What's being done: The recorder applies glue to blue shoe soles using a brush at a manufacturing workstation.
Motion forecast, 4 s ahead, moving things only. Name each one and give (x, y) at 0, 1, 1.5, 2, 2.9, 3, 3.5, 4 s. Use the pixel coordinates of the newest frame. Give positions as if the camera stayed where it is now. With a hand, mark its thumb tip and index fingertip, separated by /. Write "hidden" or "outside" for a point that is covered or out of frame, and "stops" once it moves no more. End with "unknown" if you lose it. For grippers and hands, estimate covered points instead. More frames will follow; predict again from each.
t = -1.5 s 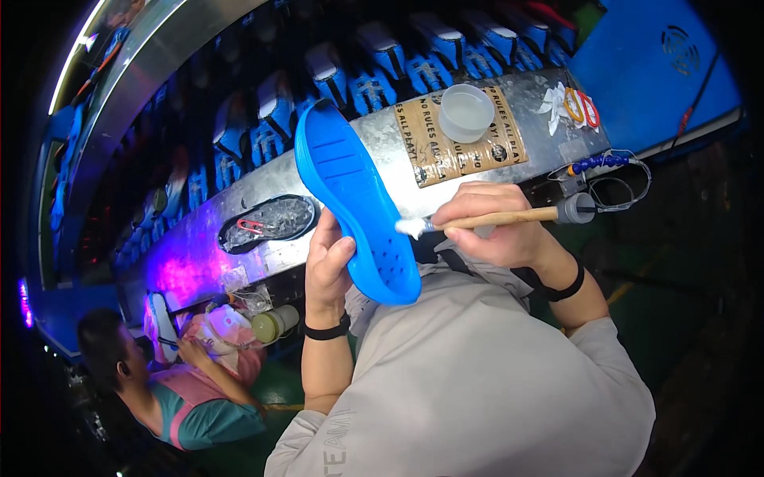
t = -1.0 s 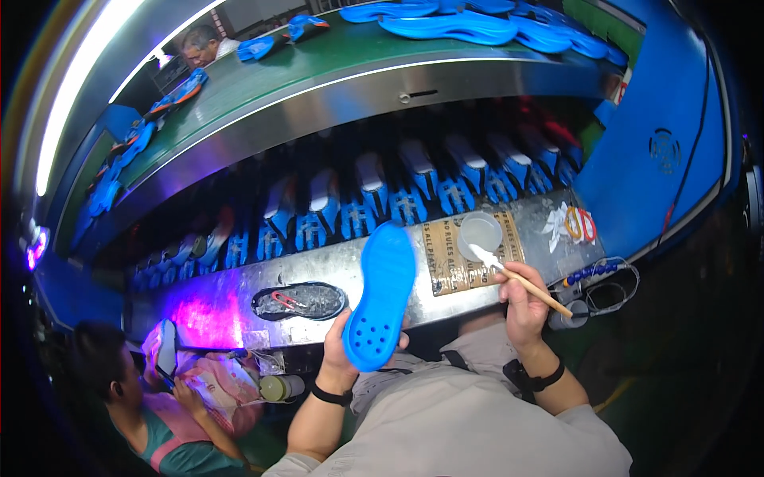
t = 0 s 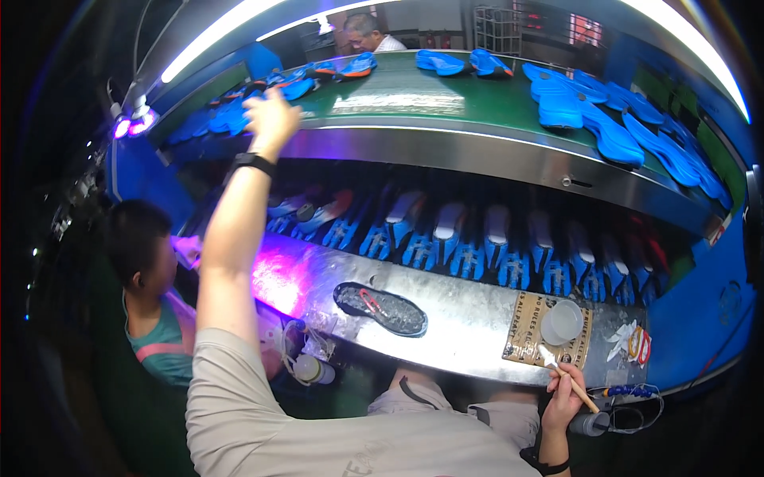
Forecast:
wooden-handled glue brush: (568, 379) (653, 133) (614, 313) (589, 320) (531, 359) (532, 360) (535, 354) (526, 382)
blue shoe sole: (290, 88) (383, 134) (460, 339) (457, 358) (461, 366) (460, 367) (460, 365) (455, 362)
left hand: (295, 111)/(270, 96) (336, 166)/(348, 154) (460, 359)/(467, 341) (453, 377)/(471, 348) (453, 375)/(464, 348) (452, 374)/(463, 347) (451, 379)/(464, 350) (448, 378)/(459, 343)
right hand: (566, 374)/(562, 365) (643, 126)/(631, 121) (604, 306)/(599, 305) (575, 318)/(574, 316) (514, 355)/(513, 350) (512, 358)/(511, 354) (519, 348)/(517, 344) (508, 379)/(506, 375)

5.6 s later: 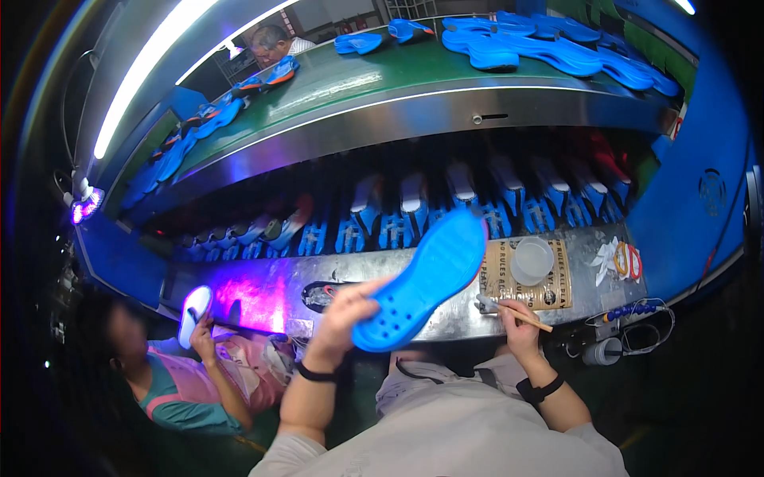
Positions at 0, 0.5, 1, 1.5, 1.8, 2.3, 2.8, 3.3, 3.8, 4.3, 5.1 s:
wooden-handled glue brush: (514, 315) (512, 320) (510, 330) (508, 329) (509, 324) (565, 260) (564, 258) (500, 298) (497, 323) (503, 345) (504, 350)
blue shoe sole: (423, 281) (404, 57) (431, 60) stops
blue shoe sole: hidden hidden (289, 65) (279, 80) (289, 99) (376, 234) (423, 314) (431, 313) (432, 314) (416, 304) (409, 297)
left hand: (379, 305)/(395, 279) (359, 70)/(337, 63) (290, 71)/(295, 51) (279, 81)/(284, 73) (285, 82)/(266, 88) (385, 258)/(390, 241) (399, 336)/(431, 318) (428, 364)/(428, 317) (423, 363)/(428, 317) (415, 356)/(416, 308) (420, 360)/(408, 303)
right hand: (503, 310)/(501, 304) (500, 315)/(499, 309) (499, 325)/(498, 317) (497, 324)/(495, 316) (498, 319)/(496, 312) (550, 260)/(549, 258) (548, 258)/(549, 256) (479, 301)/(476, 291) (478, 323)/(475, 319) (481, 346)/(477, 344) (480, 352)/(477, 349)

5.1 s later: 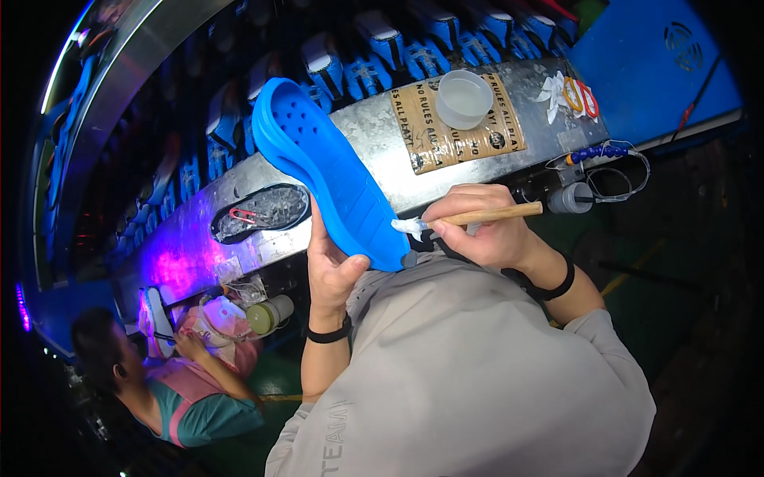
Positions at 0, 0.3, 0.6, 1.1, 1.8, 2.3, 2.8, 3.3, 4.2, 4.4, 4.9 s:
wooden-handled glue brush: (468, 217) (468, 210) (494, 191) (491, 187) (487, 176) (503, 85) (506, 98) (430, 160) (441, 204) (447, 219) (469, 211)
blue shoe sole: (331, 176) (330, 171) (296, 122) outside stops
blue shoe sole: hidden hidden hidden hidden (87, 78) (93, 108) (330, 214) (365, 232) (342, 225) (339, 225) (316, 208)
left hand: (363, 258)/(328, 185) (359, 253)/(325, 188) (202, 223)/(298, 125) (116, 8)/(125, 10) (87, 87)/(85, 75) (101, 118)/(97, 109) (299, 223)/(326, 187) (342, 254)/(361, 216) (323, 252)/(338, 213) (318, 252)/(335, 214) (291, 233)/(307, 195)
right hand: (438, 225)/(433, 222) (439, 217)/(433, 213) (475, 194)/(463, 190) (472, 191)/(462, 187) (470, 178)/(461, 170) (484, 89)/(485, 89) (485, 99)/(484, 95) (404, 170)/(396, 162) (413, 215)/(403, 210) (419, 230)/(411, 227) (444, 221)/(429, 216)

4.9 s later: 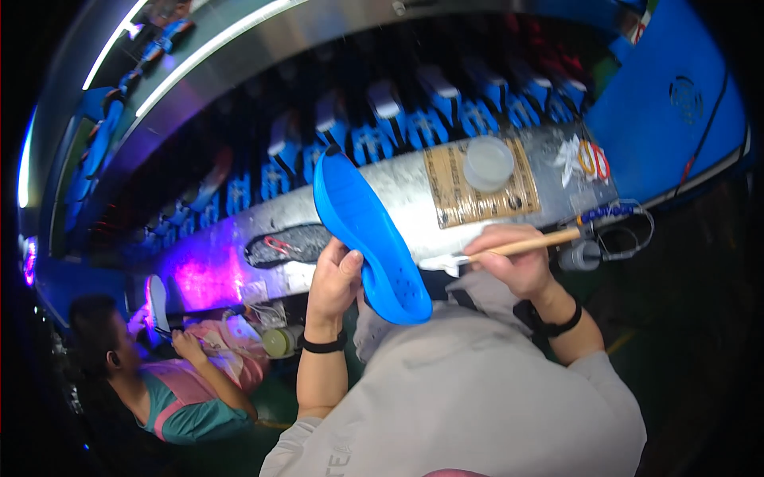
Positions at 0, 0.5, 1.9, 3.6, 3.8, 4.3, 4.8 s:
wooden-handled glue brush: (501, 250) (514, 228) (535, 182) (457, 234) (459, 241) (466, 266) (478, 269)
blue shoe sole: (369, 237) outside outside stops
blue shoe sole: hidden hidden (174, 42) (387, 248) (388, 249) (370, 239) (363, 234)
left hand: (351, 253)/(364, 225) outside (186, 69)/(148, 68) (399, 310)/(392, 249) (399, 311)/(394, 249) (385, 309)/(377, 244) (393, 313)/(368, 240)
right hand: (481, 256)/(470, 252) (503, 229)/(494, 221) (515, 181)/(511, 174) (434, 234)/(430, 228) (437, 239)/(432, 235) (442, 269)/(436, 266) (447, 278)/(442, 275)

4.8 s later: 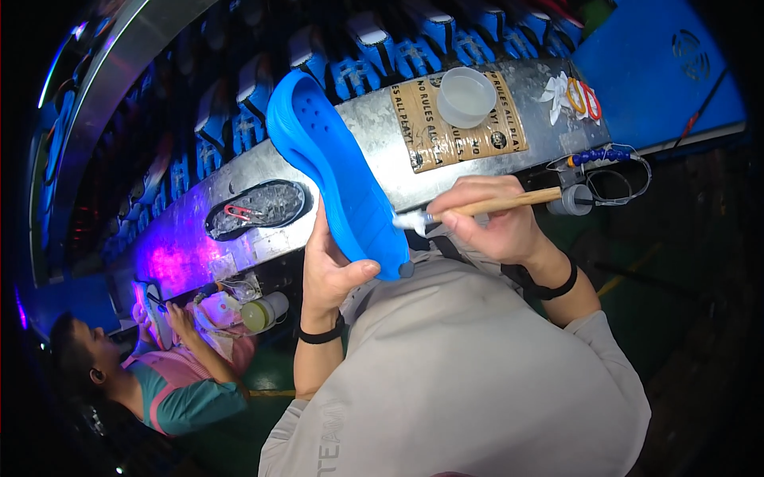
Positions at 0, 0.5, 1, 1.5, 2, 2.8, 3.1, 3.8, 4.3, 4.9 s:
wooden-handled glue brush: (477, 207) (468, 228) (479, 179) (478, 185) (474, 192) (511, 95) (520, 118) (446, 197) (443, 182) (459, 233)
blue shoe sole: (339, 176) (328, 174) (328, 181) outside outside hidden hidden hidden hidden hidden
blue shoe sole: hidden hidden (46, 142) (46, 142) (58, 133) (194, 243) (341, 273) (356, 241) (356, 240) (334, 229)
left hand: (382, 265)/(346, 181) (369, 261)/(335, 176) (280, 244)/(342, 185) unknown
right hand: (442, 219)/(436, 216) (437, 233)/(432, 229) (460, 182)/(449, 175) (458, 187)/(449, 181) (454, 194)/(446, 189) (492, 98)/(491, 95) (499, 115)/(491, 111) (421, 202)/(411, 196) (418, 183)/(406, 177) (427, 248)/(419, 247)

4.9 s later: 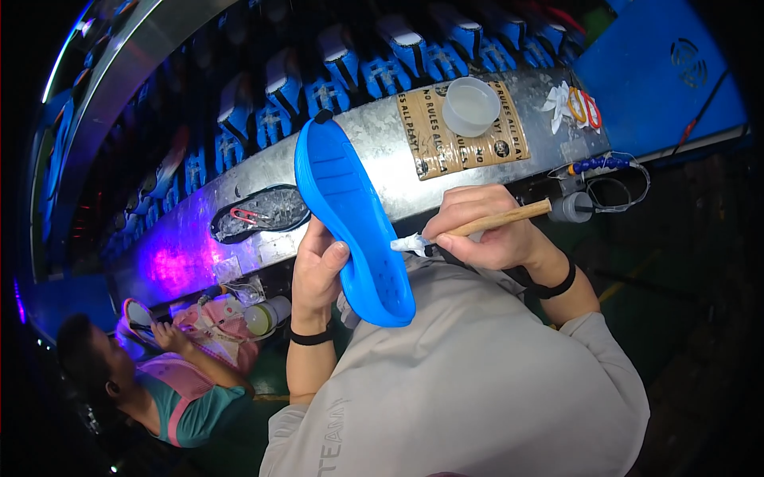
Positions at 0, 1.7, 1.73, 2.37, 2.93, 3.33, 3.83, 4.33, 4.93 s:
wooden-handled glue brush: (473, 225) (453, 203) (453, 202) (445, 178) (508, 99) (516, 118) (435, 169) (446, 214) (457, 223)
blue shoe sole: (353, 221) outside outside hidden hidden hidden hidden hidden hidden
blue shoe sole: hidden hidden hidden (98, 27) (302, 194) (347, 203) (348, 202) (338, 202) (326, 203)
left hand: (345, 245)/(345, 195) (110, 30)/(116, 21) (104, 34)/(111, 25) (77, 77)/(79, 93) (290, 224)/(310, 195) (325, 251)/(350, 202) (369, 279)/(340, 204) (350, 281)/(332, 202) (356, 299)/(318, 201)
right hand: (443, 239)/(436, 238) (427, 202)/(421, 190) (427, 202)/(421, 190) (425, 182)/(420, 175) (491, 103)/(491, 102) (490, 117)/(488, 111) (407, 178)/(399, 169) (417, 219)/(412, 218) (425, 228)/(418, 223)

